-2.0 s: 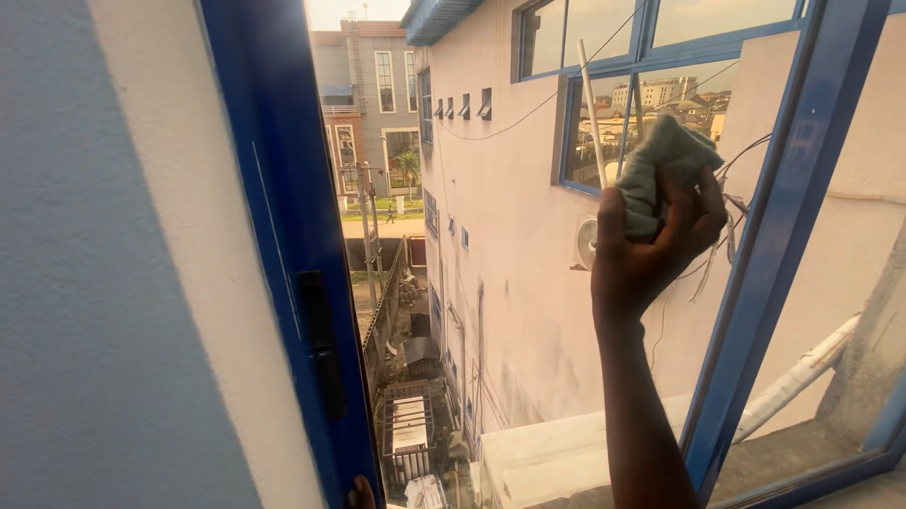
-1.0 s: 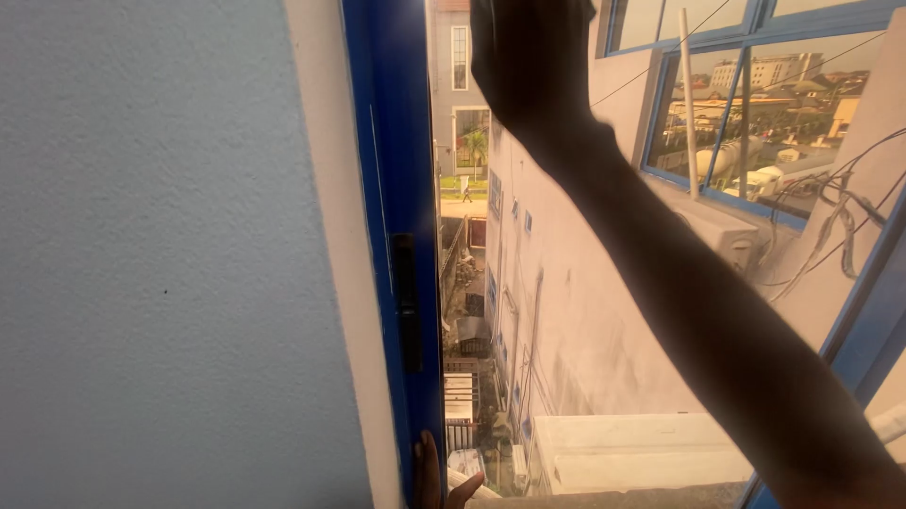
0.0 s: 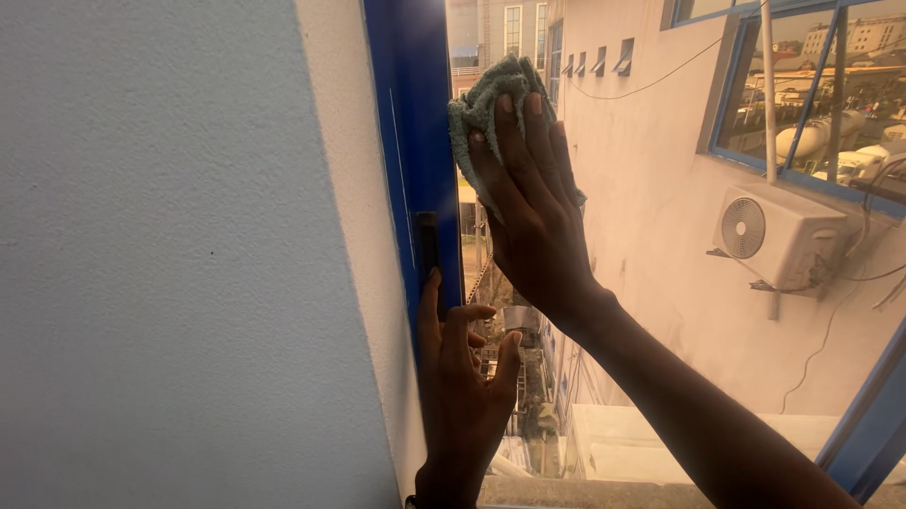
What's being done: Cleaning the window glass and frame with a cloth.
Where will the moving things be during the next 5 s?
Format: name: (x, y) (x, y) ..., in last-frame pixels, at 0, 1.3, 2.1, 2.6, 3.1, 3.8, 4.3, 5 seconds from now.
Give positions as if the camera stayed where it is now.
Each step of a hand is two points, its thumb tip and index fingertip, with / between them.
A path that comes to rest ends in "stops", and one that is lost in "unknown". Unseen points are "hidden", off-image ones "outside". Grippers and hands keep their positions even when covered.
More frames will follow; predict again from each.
green cleaning cloth: (503, 120) (582, 42) (554, 364) (581, 108) (592, 26) outside outside outside
blue-framed sliding window pane: (658, 198) (721, 203) (733, 207) (737, 206) (752, 197) (754, 191) (758, 185) (750, 186)
left hand: (512, 339)/(481, 305) (500, 295)/(479, 273) (487, 303)/(512, 311) (494, 301)/(518, 310) (502, 298)/(524, 313) (497, 314)/(522, 315) (501, 316)/(522, 313) (500, 322)/(518, 315)
right hand: (487, 179)/(467, 139) (569, 100)/(555, 43) (549, 410)/(539, 362) (579, 180)/(559, 101) outside outside outside outside

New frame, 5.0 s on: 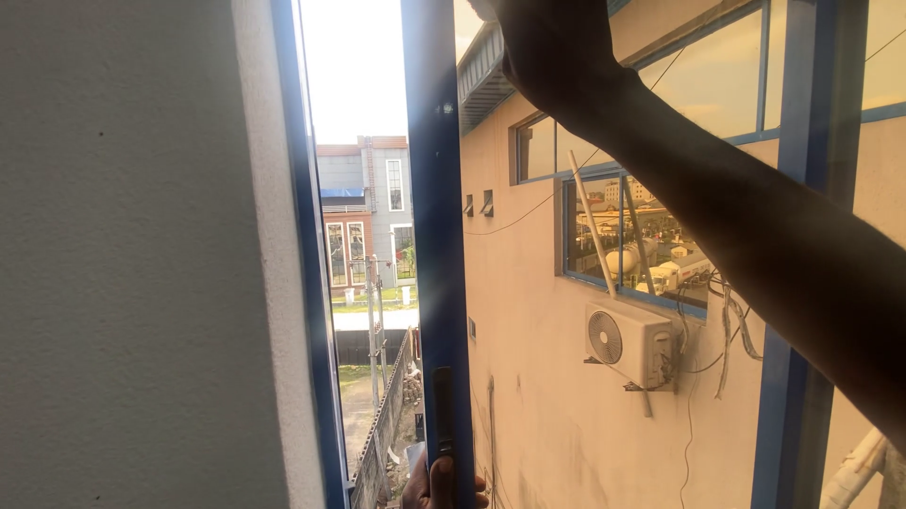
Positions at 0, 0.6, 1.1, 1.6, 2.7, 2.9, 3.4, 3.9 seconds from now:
green cleaning cloth: (484, 7) (619, 0) outside (482, 10) (482, 61) (485, 85) (490, 89) (495, 93)
left hand: (441, 452)/(455, 440) (439, 450)/(454, 439) (450, 440)/(464, 436) (448, 438)/(461, 433) (443, 438)/(460, 441) (438, 435)/(458, 433) stops
right hand: (531, 25)/(527, 25) (641, 25)/(621, 2) (529, 27)/outside (498, 16)/(488, 33) (506, 94)/(500, 98) (499, 121)/(456, 80) (483, 53)/(478, 67) (469, 118)/(459, 92)

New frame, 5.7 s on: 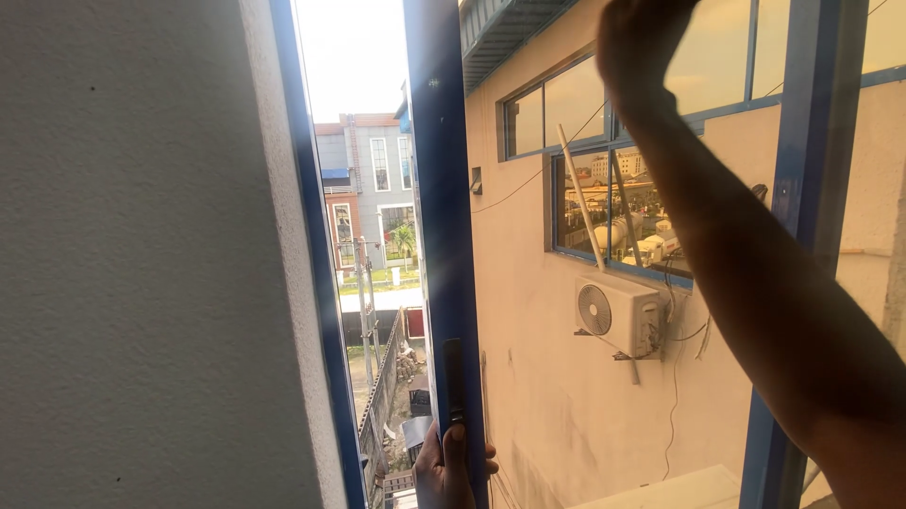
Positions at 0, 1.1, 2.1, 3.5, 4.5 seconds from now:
green cleaning cloth: hidden hidden (764, 71) (730, 67) (523, 145)
blue-framed sliding window pane: (620, 276) (614, 278) (610, 271) (583, 275) (588, 277)
left hand: (452, 419)/(467, 416) (441, 438)/(451, 421) (435, 430)/(449, 420) (411, 431)/(427, 425) (419, 424)/(441, 424)

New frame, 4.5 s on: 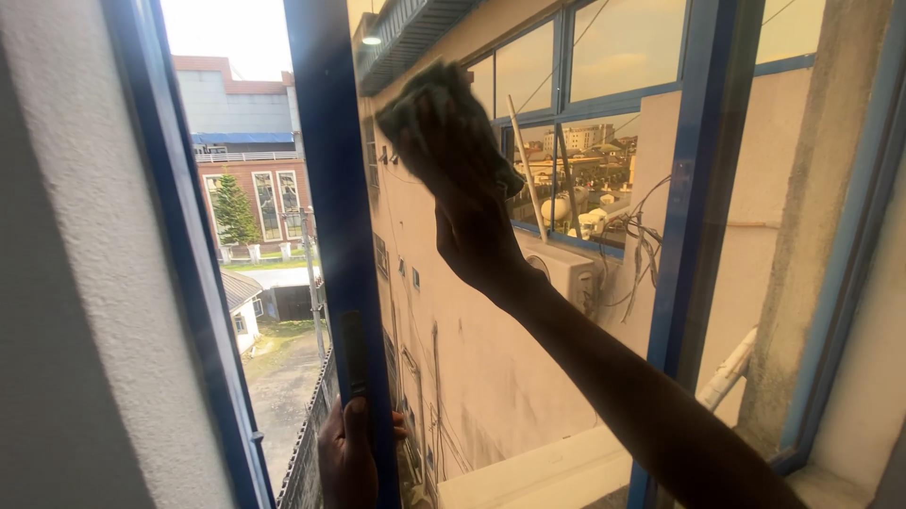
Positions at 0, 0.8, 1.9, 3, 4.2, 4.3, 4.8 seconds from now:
green cleaning cloth: (442, 124) (632, 162) (431, 271) (631, 291) (426, 389) (429, 424) (426, 434)
right hand: (452, 179)/(408, 135) (623, 215)/(609, 173) (426, 318)/(398, 274) (601, 322)/(616, 287) (416, 451)/(395, 402) (425, 479)/(398, 430) (411, 484)/(400, 436)

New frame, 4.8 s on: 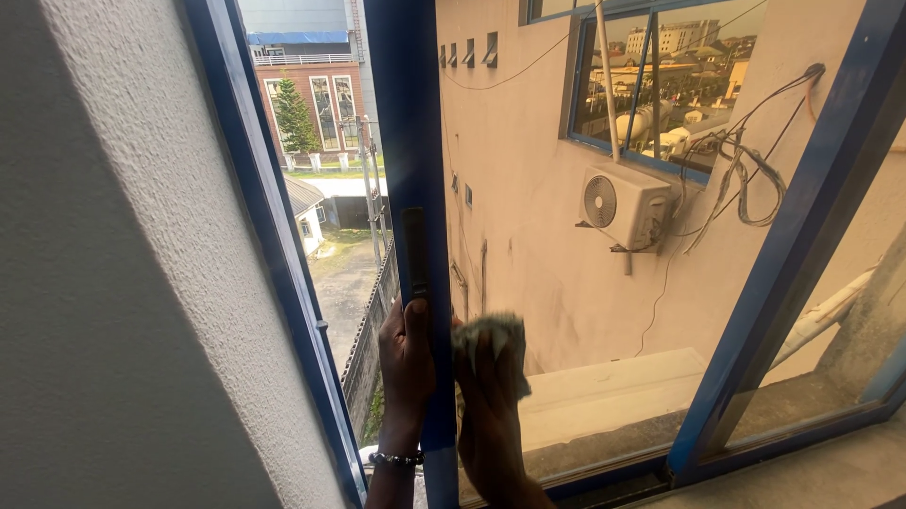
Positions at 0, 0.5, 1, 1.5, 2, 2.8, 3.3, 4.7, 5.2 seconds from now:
green cleaning cloth: (490, 351) (498, 196) (492, 340) (485, 455) (489, 335) (517, 382) (556, 350) (613, 375) (539, 263)
blue-framed sliding window pane: (612, 184) (608, 206) (605, 197) (593, 198) (593, 195) (588, 205) (587, 196) (579, 198) (578, 196)
right hand: (472, 393)/(464, 350) (501, 249)/(450, 191) (455, 376)/(471, 332) (457, 468)/(465, 434) (455, 377)/(464, 341) (490, 411)/(497, 369) (526, 375)/(547, 339) (596, 372)/(633, 354) (509, 305)/(519, 257)

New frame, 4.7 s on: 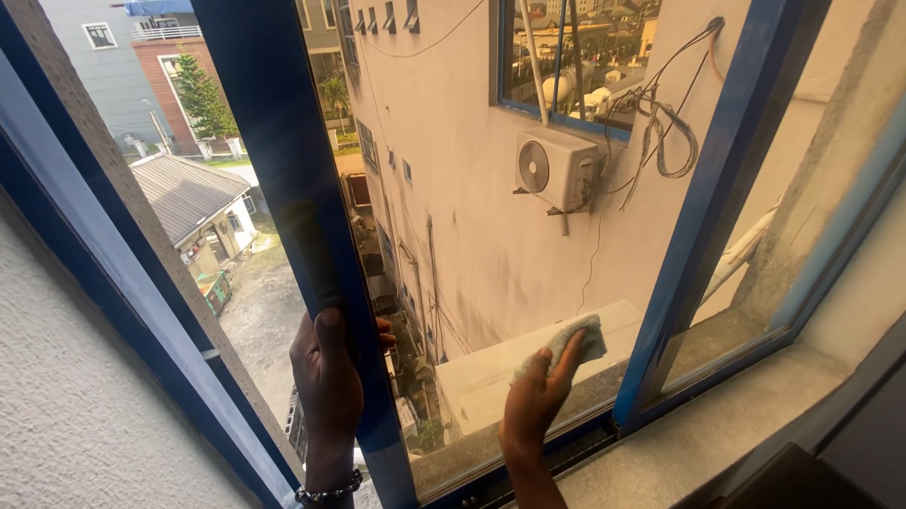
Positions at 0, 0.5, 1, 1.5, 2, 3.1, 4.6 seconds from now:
green cleaning cloth: (565, 349) (476, 248) (500, 270) (621, 253) (522, 225) (593, 293) (565, 211)
blue-framed sliding window pane: (512, 170) (511, 167) (504, 169) (500, 174) (494, 170) (473, 177) (445, 179)
left hand: (324, 317)/(359, 309) (325, 313)/(358, 309) (319, 316)/(354, 313) (321, 316)/(356, 314) (324, 315)/(355, 310) (286, 324)/(320, 322) (263, 334)/(292, 336)
right hand: (548, 349)/(583, 324) (449, 297)/(453, 243) (502, 304)/(461, 278) (587, 280)/(608, 244) (489, 254)/(497, 211) (563, 312)/(592, 279) (534, 246)/(550, 205)

